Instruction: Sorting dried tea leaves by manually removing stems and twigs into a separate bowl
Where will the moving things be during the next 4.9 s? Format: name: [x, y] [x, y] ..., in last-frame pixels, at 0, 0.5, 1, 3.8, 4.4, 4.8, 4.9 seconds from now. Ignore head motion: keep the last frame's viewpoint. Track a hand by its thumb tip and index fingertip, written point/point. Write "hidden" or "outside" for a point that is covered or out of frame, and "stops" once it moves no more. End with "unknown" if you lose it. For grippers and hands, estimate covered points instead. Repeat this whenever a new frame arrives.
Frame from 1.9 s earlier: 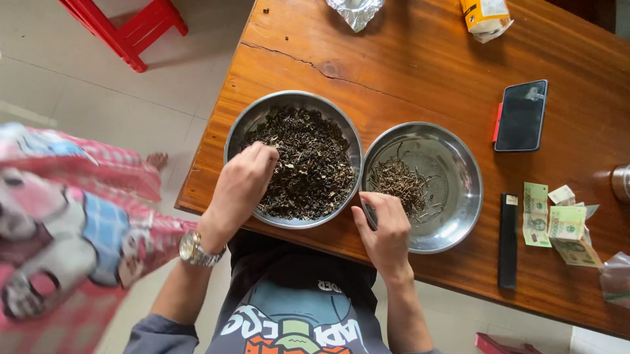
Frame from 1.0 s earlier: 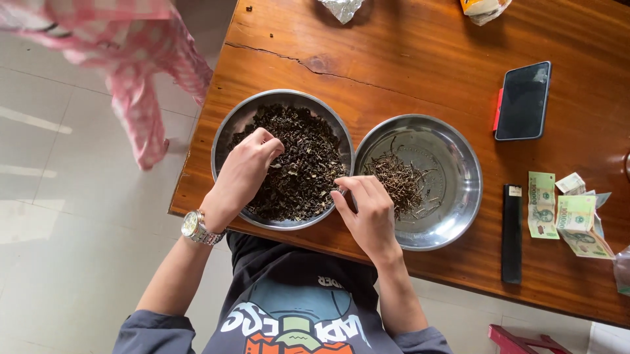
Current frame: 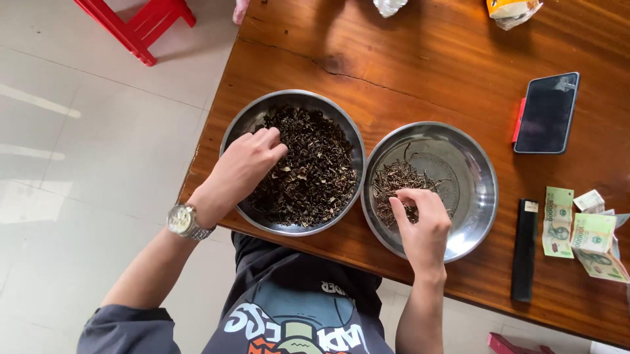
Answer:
left hand: [271, 151]/[272, 155] [269, 154]/[275, 157] [272, 154]/[270, 156] [263, 178]/[264, 187] [290, 148]/[303, 146] [288, 152]/[291, 149] [290, 164]/[293, 162]
right hand: [392, 197]/[397, 195] [383, 197]/[386, 195] [365, 197]/[370, 194] [494, 302]/[522, 348] [442, 241]/[443, 242] [369, 197]/[372, 195] [340, 187]/[342, 182]

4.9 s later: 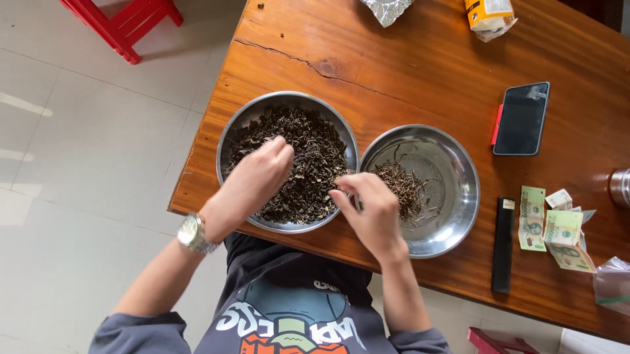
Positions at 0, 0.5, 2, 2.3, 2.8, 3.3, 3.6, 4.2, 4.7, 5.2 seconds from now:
left hand: [285, 165]/[287, 163] [296, 193]/[294, 195] [279, 160]/[305, 152] [288, 158]/[298, 136] [278, 183]/[272, 173] [283, 181]/[276, 173] [285, 181]/[277, 171] [280, 181]/[273, 171] [294, 176]/[278, 175] [283, 176]/[288, 166]
right hand: [334, 187]/[336, 182] [306, 190]/[306, 190] [402, 200]/[405, 199] [399, 246]/[399, 253] outside/[350, 350] [320, 353]/[312, 339] [323, 343]/[318, 329] [326, 337]/[326, 327] [367, 290]/[364, 284] [376, 269]/[371, 264]

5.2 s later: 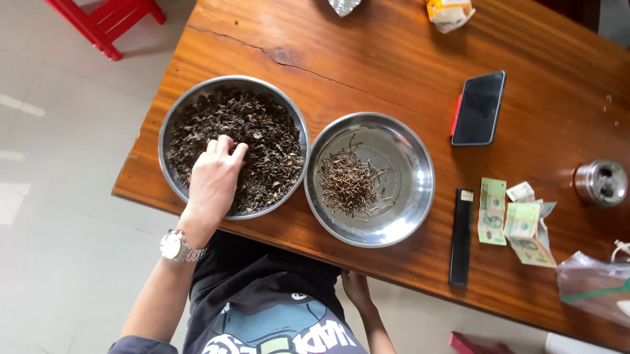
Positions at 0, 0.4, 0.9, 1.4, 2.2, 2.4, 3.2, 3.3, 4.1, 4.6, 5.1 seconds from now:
left hand: [233, 162]/[239, 152] [238, 158]/[231, 154] [232, 160]/[224, 148] [236, 146]/[232, 130] [199, 160]/[203, 156] [202, 161]/[207, 162] [224, 166]/[230, 166] [226, 170]/[233, 170] [232, 165]/[239, 161] [222, 153]/[229, 155] [211, 154]/[206, 156]
right hand: [344, 265]/[339, 260] [313, 260]/[317, 268] [254, 271]/[254, 262] [248, 264]/[244, 253] [254, 235]/[253, 223] [249, 236]/[248, 225] [241, 172]/[237, 162] [239, 172]/[234, 164] [249, 169]/[247, 168] [357, 189]/[356, 187] [285, 181]/[285, 176]

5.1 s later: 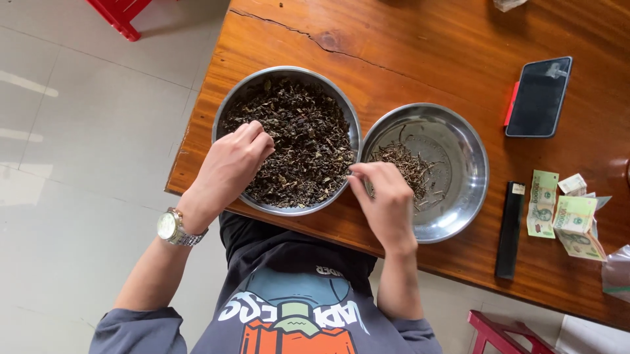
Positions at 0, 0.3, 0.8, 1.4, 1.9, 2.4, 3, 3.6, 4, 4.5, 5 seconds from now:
left hand: [271, 147]/[265, 150] [260, 155]/[256, 157] [262, 172]/[255, 162] [262, 171]/[261, 167] [257, 163]/[257, 168] [262, 168]/[262, 174] [270, 167]/[272, 166] [301, 174]/[301, 168] [261, 191]/[253, 168] [268, 174]/[262, 163] [276, 186]/[295, 149]
right hand: [349, 176]/[350, 171] [295, 146]/[294, 147] [293, 149]/[295, 145] [303, 151]/[300, 154] [314, 169]/[313, 171] [279, 168]/[275, 168] [293, 160]/[290, 160] [302, 170]/[299, 169] [401, 169]/[401, 169] [411, 178]/[414, 176] [404, 173]/[405, 173]

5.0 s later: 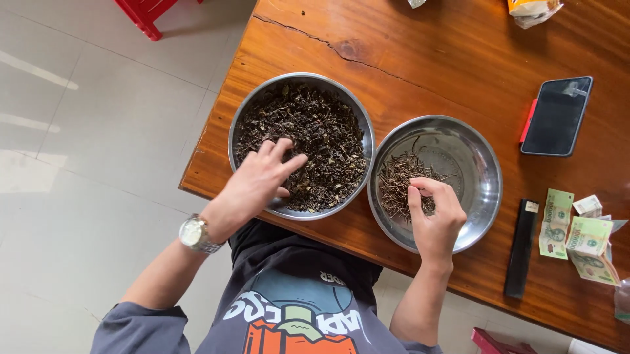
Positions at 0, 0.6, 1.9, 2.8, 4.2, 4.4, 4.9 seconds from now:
left hand: [283, 189]/[304, 154] [298, 161]/[315, 141] outside outside [317, 106]/[320, 100] [328, 116]/[329, 113] [314, 135]/[298, 131]
right hand: [411, 185]/[413, 185] [406, 187]/[405, 186] [413, 199]/[414, 197] [420, 200]/[421, 199] [409, 204]/[409, 203] [408, 208]/[408, 207] [413, 204]/[416, 201]

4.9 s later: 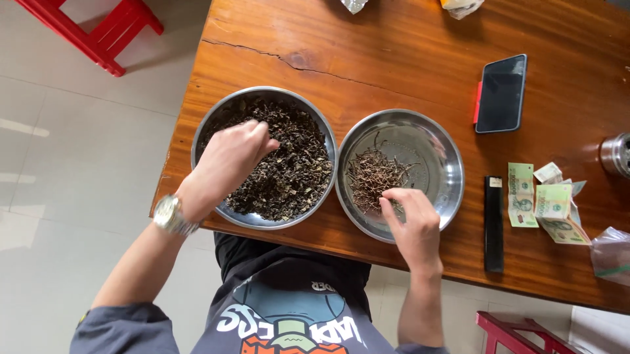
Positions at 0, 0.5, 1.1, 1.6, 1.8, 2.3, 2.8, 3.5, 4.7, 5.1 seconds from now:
left hand: [276, 147]/[260, 146] [268, 197]/[262, 163] [263, 190]/[265, 173] [264, 189]/[263, 175] [265, 189]/[263, 175] [266, 185]/[262, 172] [256, 183]/[259, 167] [237, 163]/[236, 161] [273, 180]/[267, 179] [281, 196]/[278, 194]
right hand: [381, 198]/[383, 196] [286, 177]/[280, 142] [270, 147]/[272, 141] [273, 147]/[276, 145] [273, 144]/[276, 145] [277, 142]/[279, 144] [275, 141]/[278, 144] [304, 175]/[293, 175] [346, 204]/[347, 207] [279, 197]/[280, 195]

